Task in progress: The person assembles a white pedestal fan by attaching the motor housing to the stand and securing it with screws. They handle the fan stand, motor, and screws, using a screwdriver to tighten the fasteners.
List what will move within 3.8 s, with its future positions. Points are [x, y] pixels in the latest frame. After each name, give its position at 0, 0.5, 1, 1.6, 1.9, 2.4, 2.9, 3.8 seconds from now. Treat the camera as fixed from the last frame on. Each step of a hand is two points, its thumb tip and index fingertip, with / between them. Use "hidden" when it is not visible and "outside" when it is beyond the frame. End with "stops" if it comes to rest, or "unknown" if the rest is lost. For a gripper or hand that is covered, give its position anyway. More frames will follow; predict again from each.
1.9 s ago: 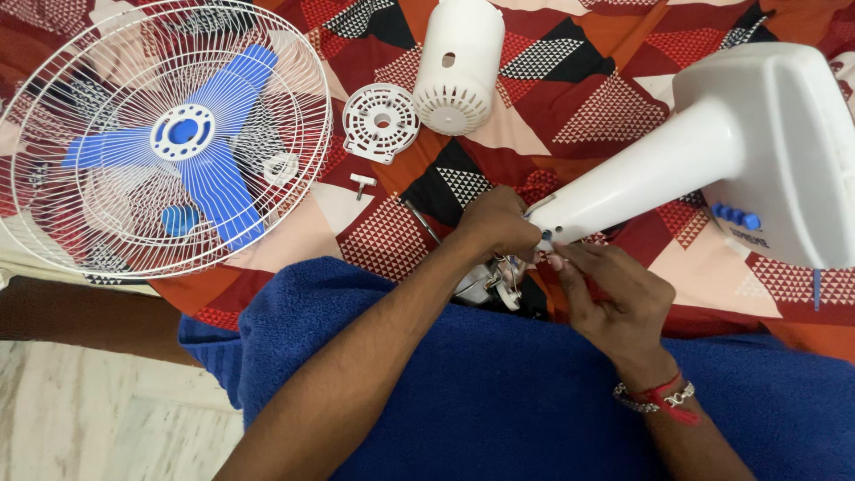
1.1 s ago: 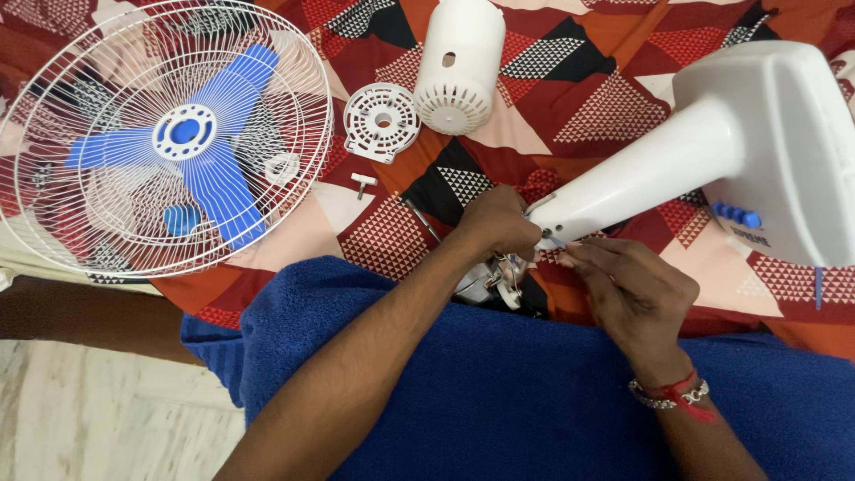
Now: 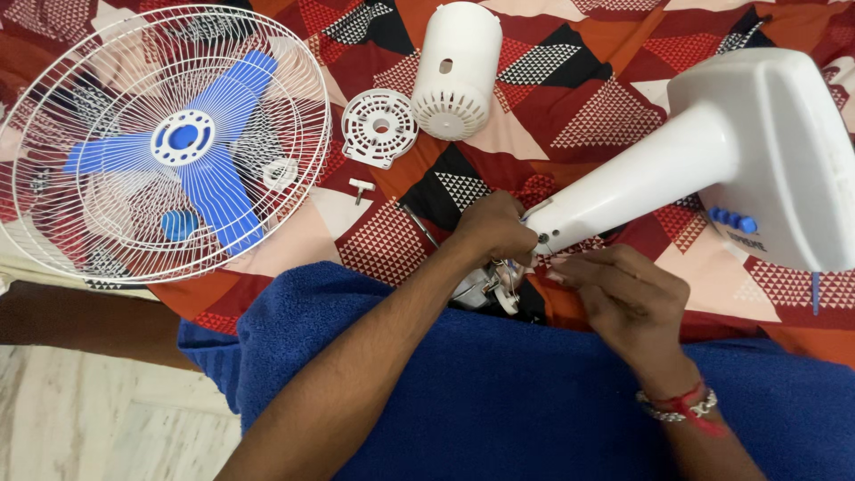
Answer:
right hand: [575, 273]/[562, 258] [550, 257]/[572, 273] [574, 259]/[571, 246] [555, 286]/[555, 266] [546, 286]/[559, 269] [573, 261]/[578, 243] [557, 259]/[563, 248] [564, 253]/[577, 255]

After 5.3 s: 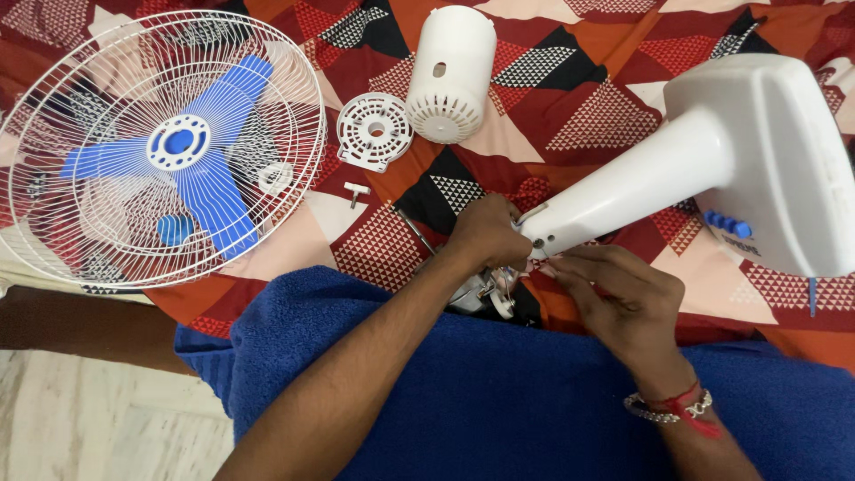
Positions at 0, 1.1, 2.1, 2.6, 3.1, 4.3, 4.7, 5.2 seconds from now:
right hand: [563, 273]/[561, 256] [545, 268]/[573, 274] [556, 252]/[570, 287] [545, 262]/[543, 284] [557, 254]/[564, 272] [541, 272]/[543, 259] [544, 262]/[539, 262] [552, 263]/[545, 262]

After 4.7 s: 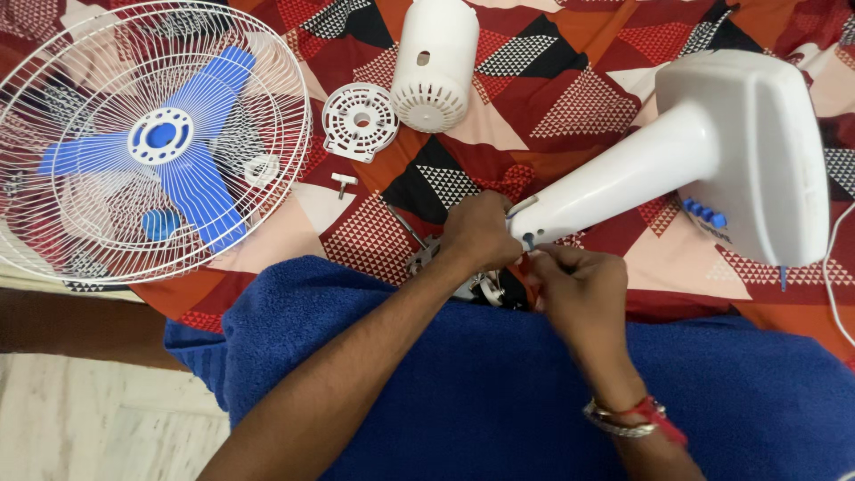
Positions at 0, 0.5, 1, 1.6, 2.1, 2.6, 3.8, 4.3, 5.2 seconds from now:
white fan stand with motor: [648, 164] [650, 165] [648, 166] [649, 164] [650, 168] [649, 169] [650, 167] [651, 167] [634, 145]
small blue screwdriver: [530, 246] [532, 247] [531, 247] [532, 248] [535, 252] [534, 252] [534, 250] [534, 251] [616, 241]
right hand: [535, 255]/[530, 254] [544, 255]/[536, 255] [529, 255]/[534, 255] [526, 258]/[531, 264] [538, 269]/[546, 278] [539, 259]/[535, 258] [539, 255]/[525, 279] [541, 252]/[532, 256] [620, 246]/[627, 247]

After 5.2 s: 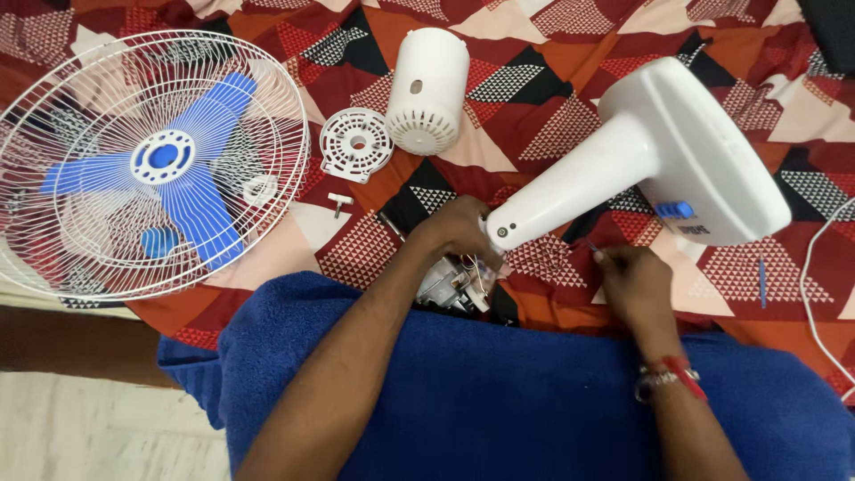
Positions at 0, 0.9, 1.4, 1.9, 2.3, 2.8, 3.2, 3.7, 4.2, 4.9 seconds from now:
white fan stand with motor: [608, 163] [615, 163] [626, 181] [628, 184] [620, 179] [616, 167] [601, 150] [597, 156] stops
small blue screwdriver: [596, 251] [591, 247] [608, 244] [533, 236] [504, 243] [622, 203] [572, 220] [506, 242] stops
left hand: [495, 274]/[494, 237] [508, 268]/[499, 221] [515, 268]/[505, 226] [506, 267]/[510, 222] [501, 275]/[509, 219] [503, 268]/[508, 224] [505, 259]/[499, 220] [508, 268]/[497, 228] [504, 266]/[501, 232] [506, 264]/[503, 234]
right hand: [600, 255]/[606, 257] [598, 255]/[601, 254] [607, 259]/[614, 255] [536, 275]/[537, 254] [532, 282]/[519, 254] [665, 189]/[643, 196] [583, 247]/[568, 240] [541, 280]/[511, 250] [545, 269]/[509, 249] [528, 260]/[514, 247]

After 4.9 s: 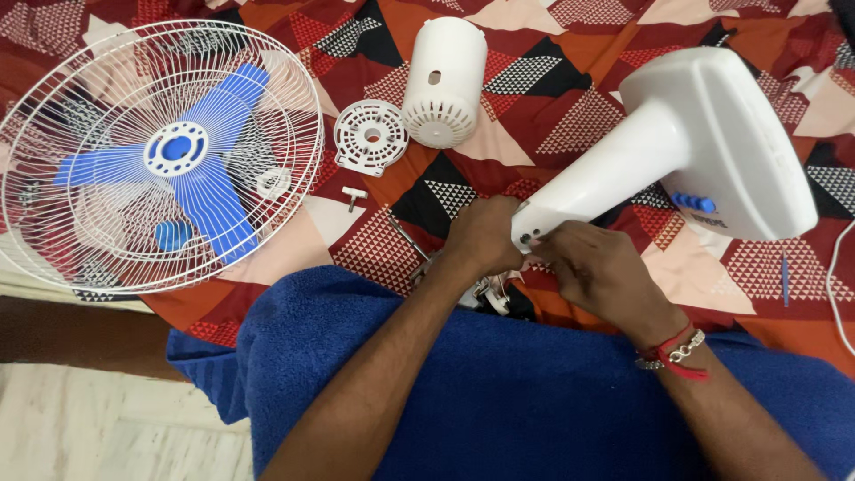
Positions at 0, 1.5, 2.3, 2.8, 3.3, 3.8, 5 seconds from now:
white fan stand with motor: [631, 155] [618, 155] [604, 140] [609, 136] [609, 136] [606, 133] [627, 149]
small blue screwdriver: [533, 242] [710, 299] [738, 288] [762, 278] stops
white T-shaped thumb screw: [354, 195] [354, 195] [354, 195] hidden hidden hidden [554, 234]
left hand: [526, 263]/[522, 232] [522, 264]/[512, 229] [511, 253]/[495, 212] [378, 187]/[361, 170] [365, 179]/[360, 173] [538, 241]/[574, 162] [518, 263]/[494, 224]
right hand: [552, 260]/[538, 246] [713, 282]/[699, 272] [757, 240]/[764, 239] [563, 253]/[571, 246] [575, 237]/[586, 236] [608, 224]/[591, 221] [564, 246]/[575, 231]

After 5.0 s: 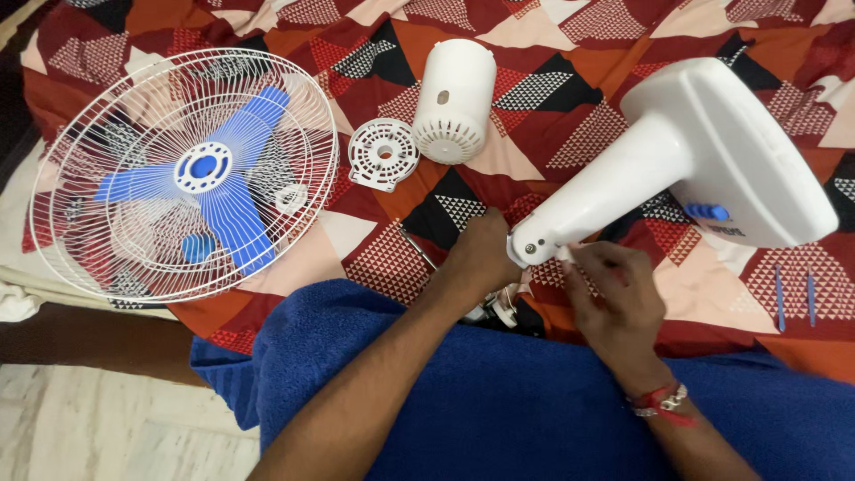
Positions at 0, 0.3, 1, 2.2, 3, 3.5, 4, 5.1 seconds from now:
white T-shaped thumb screw: [561, 251] [549, 252] stops
left hand: [525, 280]/[501, 240] [523, 280]/[498, 242] [523, 282]/[505, 244] [513, 298]/[502, 248] stops
right hand: [568, 264]/[578, 250] [556, 269]/[556, 252] [542, 264]/[546, 247] [533, 262]/[549, 264] [537, 252]/[558, 254] [541, 274]/[553, 214] [544, 265]/[556, 240] [537, 274]/[538, 246]

